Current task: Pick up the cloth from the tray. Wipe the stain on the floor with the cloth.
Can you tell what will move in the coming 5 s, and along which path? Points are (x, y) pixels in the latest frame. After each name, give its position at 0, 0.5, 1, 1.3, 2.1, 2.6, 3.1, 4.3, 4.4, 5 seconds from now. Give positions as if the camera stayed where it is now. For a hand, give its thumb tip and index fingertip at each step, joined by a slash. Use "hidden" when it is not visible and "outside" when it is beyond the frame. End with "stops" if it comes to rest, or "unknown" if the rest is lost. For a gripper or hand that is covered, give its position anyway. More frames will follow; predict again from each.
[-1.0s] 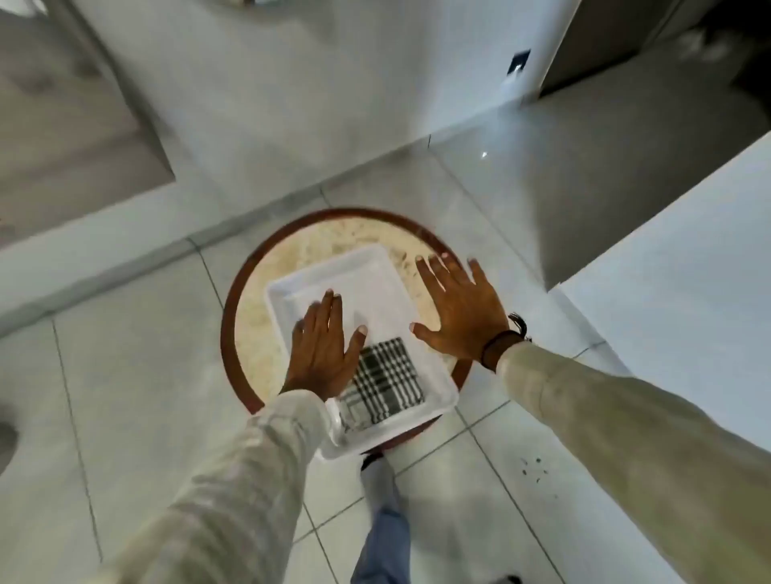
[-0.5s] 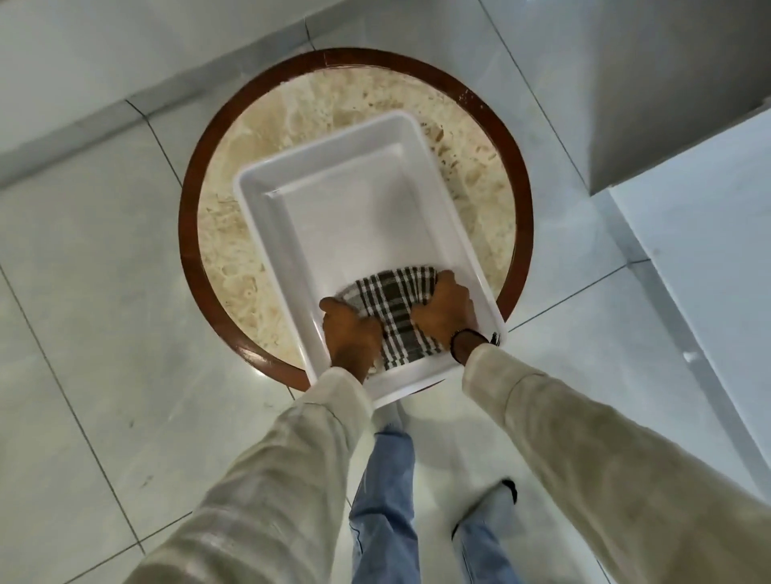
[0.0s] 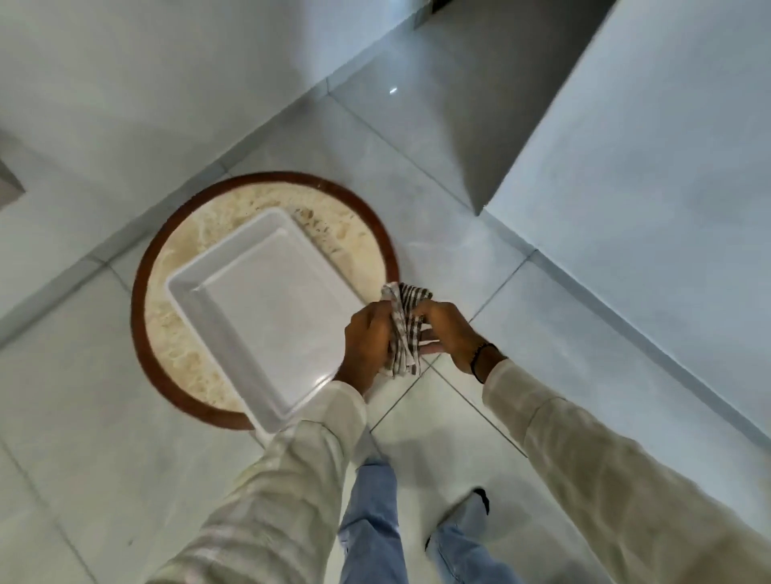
black and white checkered cloth: (405, 326) (584, 416) (535, 398) (521, 404) (517, 382) (514, 371) (534, 381) (534, 397) (519, 400) (511, 394)
left hand: (388, 305)/(403, 319) (555, 385)/(574, 387) (473, 381)/(477, 364) (470, 378)/(473, 359) stops
right hand: (413, 313)/(404, 320) (595, 417)/(584, 407) (535, 406)/(536, 400) (492, 406)/(513, 393) (495, 390)/(506, 374) (499, 379)/(505, 362) (521, 384)/(526, 372) (530, 409)/(536, 400) (514, 414)/(518, 406) (506, 402)/(508, 397)

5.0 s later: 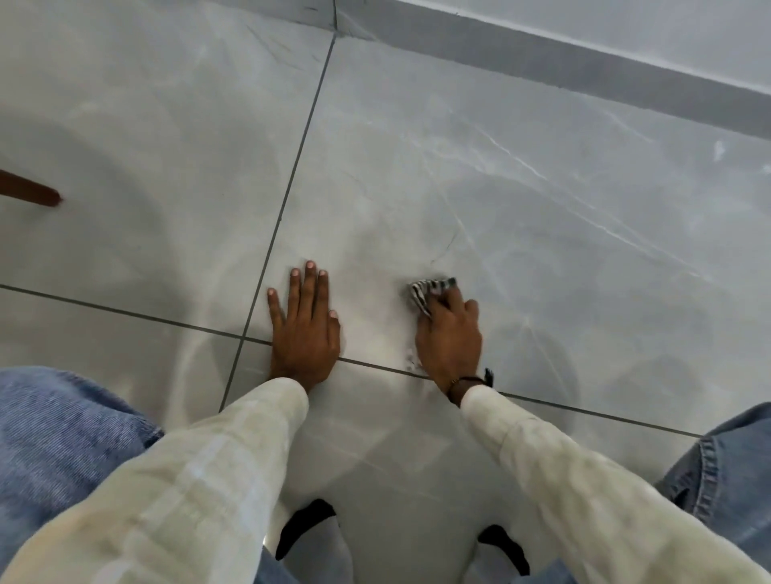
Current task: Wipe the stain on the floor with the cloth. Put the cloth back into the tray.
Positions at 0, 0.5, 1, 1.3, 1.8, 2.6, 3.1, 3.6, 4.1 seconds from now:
black and white checkered cloth: (431, 299) (411, 305) hidden hidden hidden hidden hidden hidden hidden
left hand: (327, 313)/(318, 273) (403, 238)/(435, 258) unknown
right hand: (429, 320)/(429, 308) (415, 263)/(391, 272) unknown

